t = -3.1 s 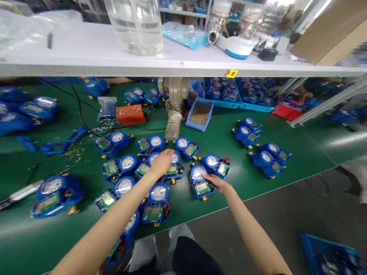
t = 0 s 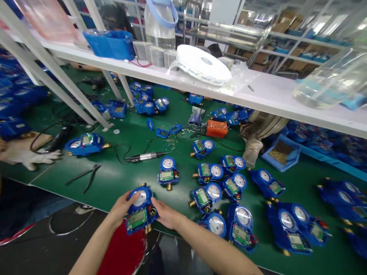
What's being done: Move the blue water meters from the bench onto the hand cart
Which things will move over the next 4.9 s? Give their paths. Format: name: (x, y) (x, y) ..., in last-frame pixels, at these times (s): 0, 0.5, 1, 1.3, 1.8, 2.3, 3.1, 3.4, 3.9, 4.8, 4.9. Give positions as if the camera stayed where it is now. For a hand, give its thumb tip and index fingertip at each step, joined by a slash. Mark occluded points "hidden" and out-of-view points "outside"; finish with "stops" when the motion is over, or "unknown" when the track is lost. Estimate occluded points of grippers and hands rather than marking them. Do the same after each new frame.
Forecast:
blue water meter: (140, 209) (142, 200) (144, 189) (144, 189) (144, 189) (144, 189) (144, 189) (144, 189) (144, 189) (140, 186) (140, 186)
blue water meter: (285, 228) (285, 228) (285, 228) (286, 232) (280, 230) (265, 209) (262, 200) (262, 199) (261, 196) stops
blue water meter: (241, 226) (241, 226) (241, 226) (244, 230) (241, 230) (245, 223) (246, 222) (247, 219) stops
right hand: (152, 198)/(146, 204) (172, 211)/(166, 206) (304, 274)/(298, 266) (296, 252)/(314, 252) (289, 244)/(308, 247) (274, 223)/(289, 221) (277, 220)/(285, 212) (275, 220)/(283, 212) (292, 234)/(289, 227) (159, 184)/(179, 179) (158, 180)/(178, 176)

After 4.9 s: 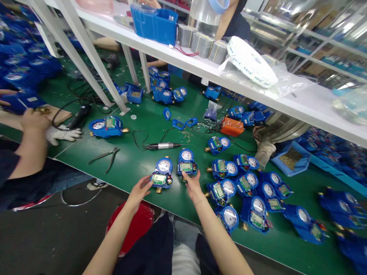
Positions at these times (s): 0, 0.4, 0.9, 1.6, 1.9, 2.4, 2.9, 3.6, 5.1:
blue water meter: (162, 173) (162, 174) (163, 173) (162, 173) (162, 173) (162, 174) (162, 174) (161, 173) (157, 260)
blue water meter: (186, 163) (186, 163) (186, 163) (186, 162) (186, 162) (187, 162) (186, 162) (186, 162) (201, 188)
left hand: (153, 180)/(152, 176) (153, 180)/(152, 176) (153, 181)/(151, 176) (152, 180)/(151, 177) (152, 180)/(151, 177) (152, 180)/(151, 177) (152, 180)/(151, 177) (152, 180)/(150, 176) (148, 261)/(158, 246)
right hand: (184, 171)/(198, 169) (182, 169)/(196, 167) (182, 169)/(196, 167) (181, 169)/(196, 167) (181, 170)/(196, 167) (181, 170)/(196, 167) (181, 170)/(196, 167) (181, 170)/(196, 167) (211, 190)/(198, 193)

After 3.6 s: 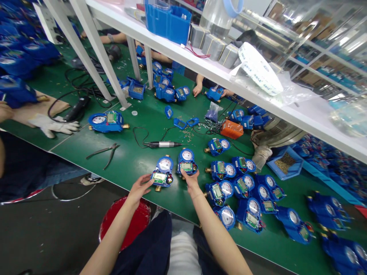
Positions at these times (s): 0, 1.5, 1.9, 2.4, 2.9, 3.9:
blue water meter: (162, 172) (157, 260) outside hidden hidden outside
blue water meter: (186, 162) (204, 200) outside outside hidden hidden
left hand: (154, 179)/(151, 175) (149, 259)/(158, 244) outside unknown
right hand: (182, 170)/(197, 168) (213, 191)/(199, 194) outside outside unknown

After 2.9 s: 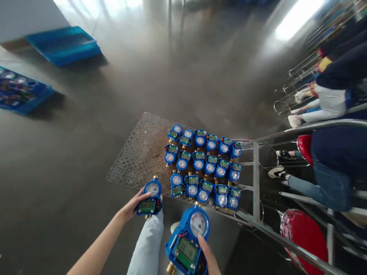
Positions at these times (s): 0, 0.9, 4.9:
blue water meter: (150, 199) (161, 171) hidden
blue water meter: (189, 241) (167, 175) hidden
left hand: (152, 194)/(152, 187) (152, 168)/(154, 169) unknown
right hand: (201, 238)/(193, 229) (171, 172)/(171, 172) unknown

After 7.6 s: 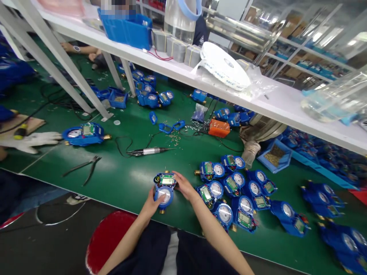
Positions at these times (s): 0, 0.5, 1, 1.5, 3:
blue water meter: (164, 189) (165, 191) (170, 198) (189, 240) hidden
left hand: (163, 192)/(155, 184) (166, 193)/(162, 188) (170, 202)/(166, 195) (198, 270)/(181, 243) unknown
right hand: (175, 174)/(172, 171) (175, 179)/(174, 175) (183, 185)/(181, 179) (210, 231)/(199, 215) unknown

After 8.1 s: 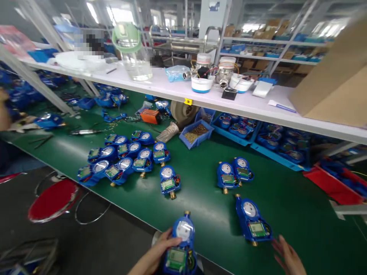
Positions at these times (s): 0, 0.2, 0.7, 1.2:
blue water meter: (181, 246) (153, 235) (147, 186) (145, 185)
blue water meter: (252, 220) (249, 216) (248, 215) (240, 221)
left hand: (185, 237)/(187, 227) (152, 225)/(155, 219) (146, 180)/(149, 180) (139, 178)/(143, 180)
right hand: (276, 237)/(277, 239) (263, 203)/(258, 211) (249, 201)/(250, 213) (246, 214)/(245, 215)

